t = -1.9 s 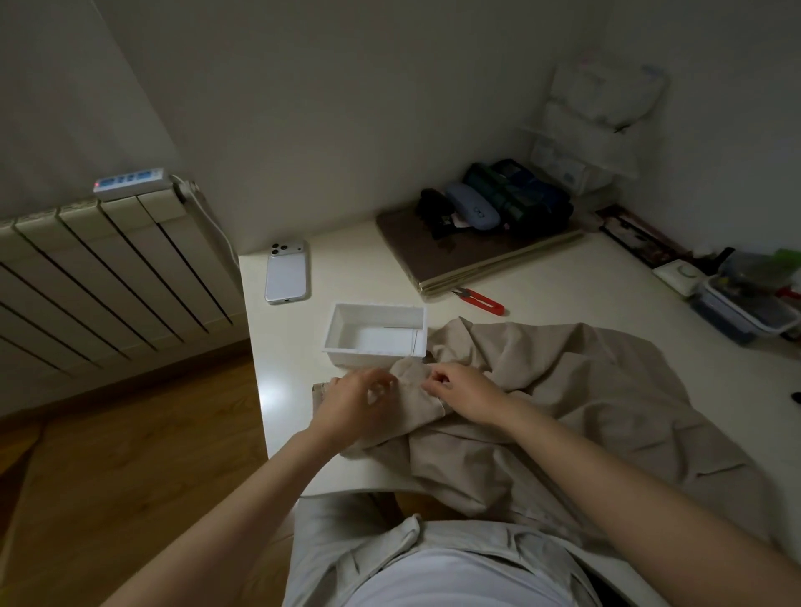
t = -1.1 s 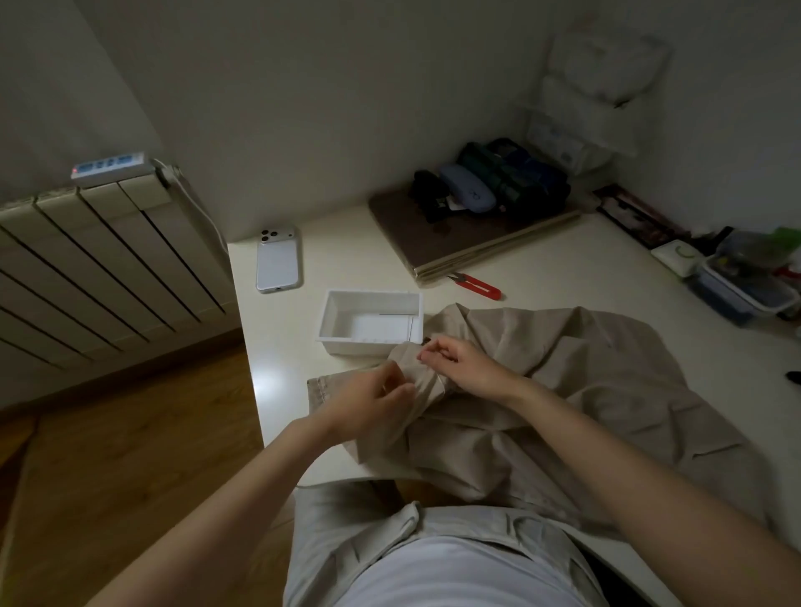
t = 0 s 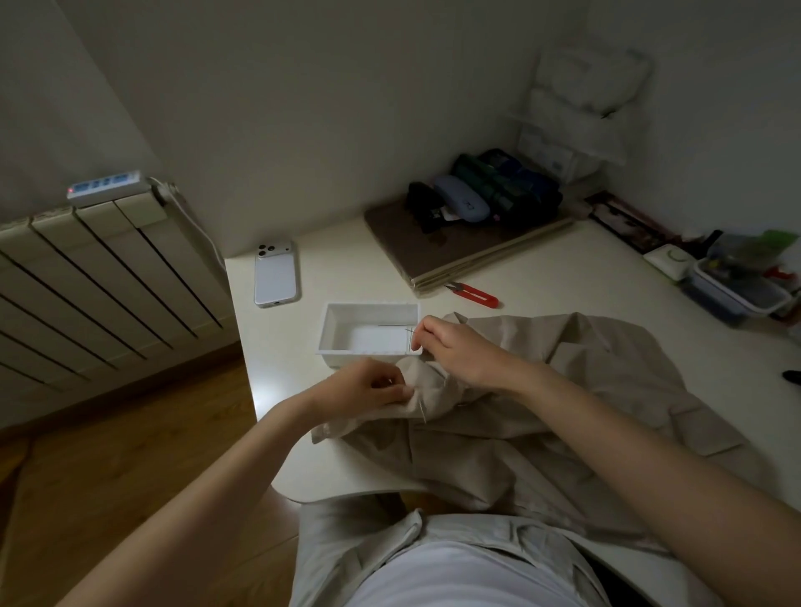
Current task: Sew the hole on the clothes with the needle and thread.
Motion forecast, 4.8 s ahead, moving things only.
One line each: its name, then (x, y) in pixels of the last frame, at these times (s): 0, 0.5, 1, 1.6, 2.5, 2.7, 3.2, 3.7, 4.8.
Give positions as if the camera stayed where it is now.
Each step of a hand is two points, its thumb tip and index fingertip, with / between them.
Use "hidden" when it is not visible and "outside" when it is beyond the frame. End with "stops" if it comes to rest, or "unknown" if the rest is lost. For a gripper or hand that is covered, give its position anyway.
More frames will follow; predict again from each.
sewing needle with thread: (411, 332) (401, 337) (401, 336) hidden hidden hidden (414, 329) hidden (385, 348)
left hand: (413, 388)/(403, 402) (385, 346)/(384, 369) (371, 321)/(381, 350) (379, 356)/(374, 377) (373, 341)/(375, 347) (372, 339)/(371, 341) (372, 340)/(369, 344) (386, 345)/(386, 357) (365, 334)/(366, 342)
right hand: (414, 330)/(407, 344) (388, 361)/(397, 359) (394, 357)/(396, 354) (403, 362)/(393, 359) (396, 348)/(395, 348) (397, 348)/(396, 345) (400, 353)/(407, 360) (397, 355)/(397, 348) (390, 345)/(387, 356)

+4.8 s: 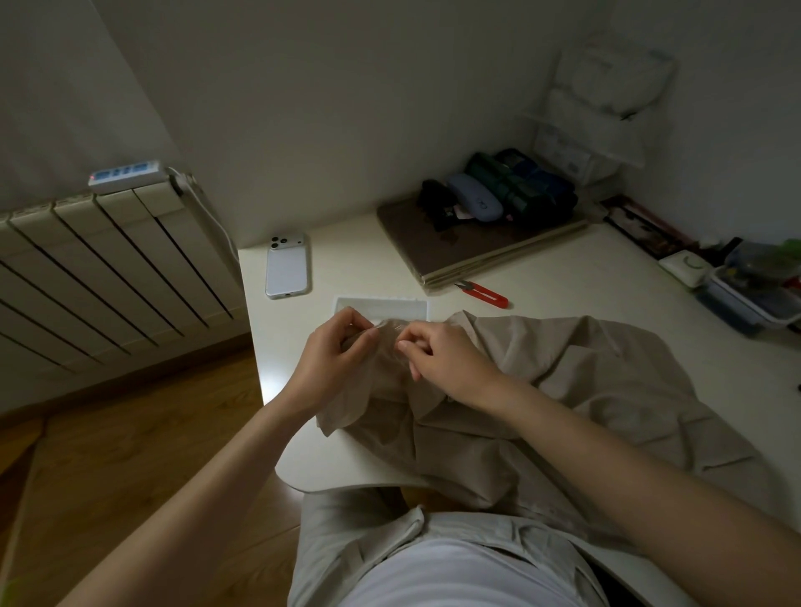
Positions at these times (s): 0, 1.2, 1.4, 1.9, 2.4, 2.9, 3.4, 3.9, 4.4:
sewing needle with thread: (393, 343) (382, 300) (364, 293) (355, 286) (398, 298) (424, 236) (434, 295) (445, 295) (428, 307)
left hand: (374, 328)/(375, 336) (381, 320)/(393, 322) (366, 308)/(373, 316) (356, 302)/(360, 308) (393, 319)/(401, 321) (373, 315)/(378, 335) (375, 316)/(375, 334) (383, 322)/(382, 341) (374, 316)/(379, 335)
right hand: (398, 340)/(395, 350) (384, 330)/(385, 345) (384, 348)/(384, 362) (426, 355)/(424, 379) (391, 291)/(382, 300) (422, 242)/(406, 250) (414, 304)/(421, 305) (432, 294)/(418, 295) (405, 314)/(409, 321)

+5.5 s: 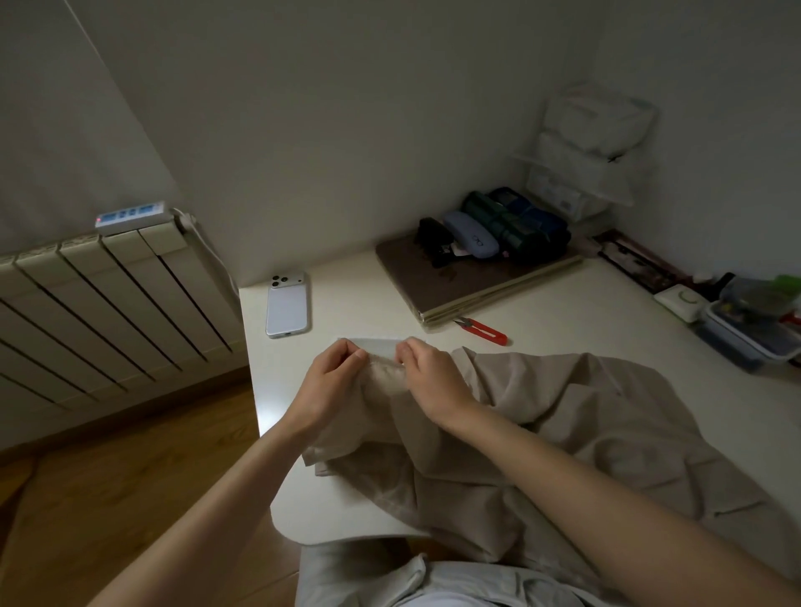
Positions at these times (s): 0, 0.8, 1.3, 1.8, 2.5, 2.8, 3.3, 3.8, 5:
sewing needle with thread: hidden (404, 363) (380, 370) (372, 376) (374, 369) (380, 367) (371, 362) (368, 346) (380, 337)
left hand: (365, 348)/(368, 366) (363, 368)/(368, 383) (354, 356)/(361, 371) (354, 356)/(365, 377) (363, 360)/(376, 375) (369, 361)/(383, 376) (374, 362)/(378, 375) (372, 354)/(380, 364) (359, 343)/(362, 354)
right hand: (399, 341)/(396, 364) (403, 361)/(398, 383) (380, 371)/(374, 379) (374, 376)/(369, 385) (374, 368)/(367, 381) (380, 361)/(375, 372) (380, 363)/(374, 371) (363, 351)/(358, 353) (369, 349)/(372, 359)

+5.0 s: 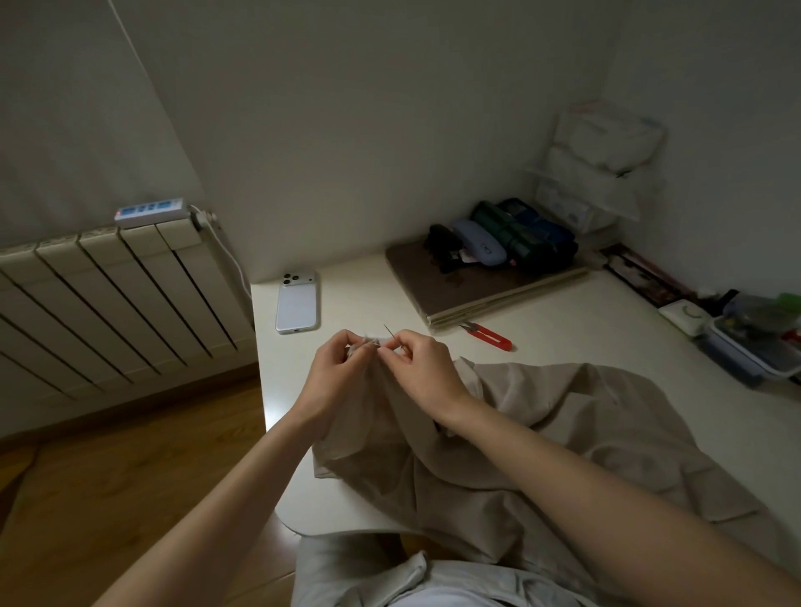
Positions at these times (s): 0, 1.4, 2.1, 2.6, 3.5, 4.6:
sewing needle with thread: (390, 333) hidden (391, 356) (410, 326) (439, 339) (420, 396)
left hand: (370, 337)/(372, 348) (357, 320)/(364, 328) (369, 327)/(372, 334) (381, 328)/(387, 337) (375, 385)/(362, 394) (361, 418)/(357, 422)
right hand: (379, 343)/(382, 354) (382, 360)/(380, 354) (374, 361)/(383, 370) (400, 323)/(393, 339) (433, 343)/(442, 365) (415, 406)/(422, 403)

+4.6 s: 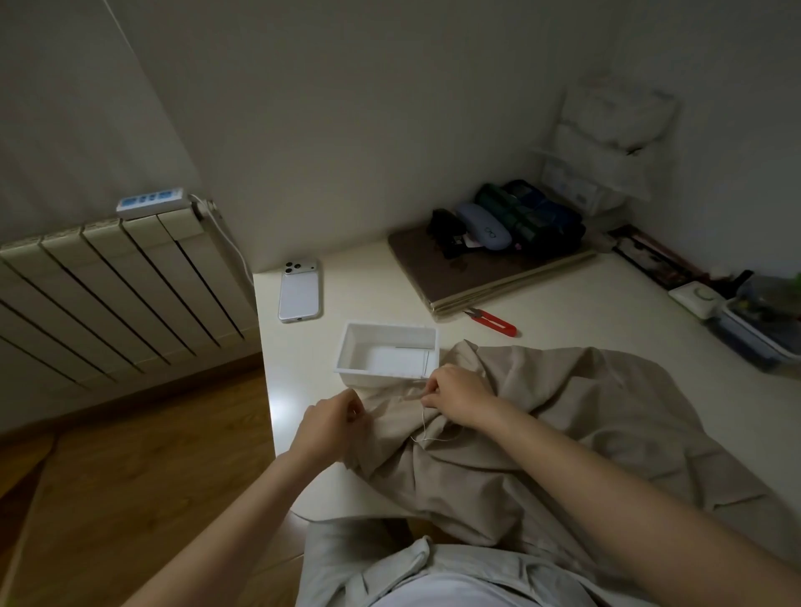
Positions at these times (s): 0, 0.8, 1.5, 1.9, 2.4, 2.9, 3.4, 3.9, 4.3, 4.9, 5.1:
sewing needle with thread: (423, 383) (419, 367) (412, 362) (417, 381) (402, 370) (381, 354) (384, 350) (376, 330) (405, 330) (423, 289) (421, 315)
left hand: (365, 406)/(361, 410) (401, 388)/(397, 394) (394, 370)/(395, 379) (388, 364)/(389, 371) (398, 371)/(400, 380) (381, 359)/(388, 361) (389, 356)/(392, 362) (371, 346)/(380, 347) (396, 356)/(407, 353) (380, 356)/(384, 374) (370, 354)/(386, 361)
right hand: (418, 393)/(425, 391) (420, 375)/(419, 376) (433, 365)/(417, 362) (422, 378)/(421, 381) (406, 370)/(406, 370) (392, 362)/(392, 366) (391, 355)/(397, 369) (399, 368)/(408, 357) (399, 334)/(397, 344) (425, 302)/(412, 305) (429, 324)/(414, 330)

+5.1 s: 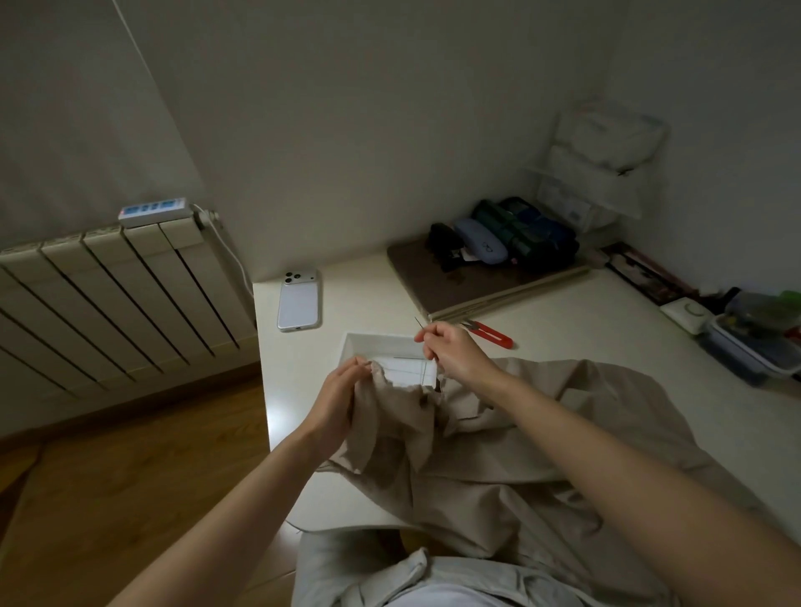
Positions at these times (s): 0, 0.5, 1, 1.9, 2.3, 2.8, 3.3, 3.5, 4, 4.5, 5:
sewing needle with thread: (421, 325) (386, 378) (461, 332) (403, 362) (451, 353) (426, 344) (401, 339) (419, 337) (426, 351) (415, 368) (408, 378)
left hand: (370, 363)/(385, 370) (370, 373)/(380, 387) (368, 373)/(374, 387) (369, 367)/(378, 384) (368, 365)/(373, 379) (367, 353)/(376, 363) (379, 348)/(382, 361) (382, 366)/(379, 374) (377, 396)/(374, 397) (388, 393)/(385, 391) (376, 371)/(380, 381)
right hand: (428, 335)/(414, 340) (379, 385)/(382, 393) (457, 332)/(444, 343) (396, 358)/(397, 383) (445, 360)/(440, 378) (433, 349)/(421, 345) (399, 343)/(398, 352) (421, 341)/(418, 354) (430, 355)/(430, 362) (425, 365)/(411, 369) (405, 376)/(403, 382)

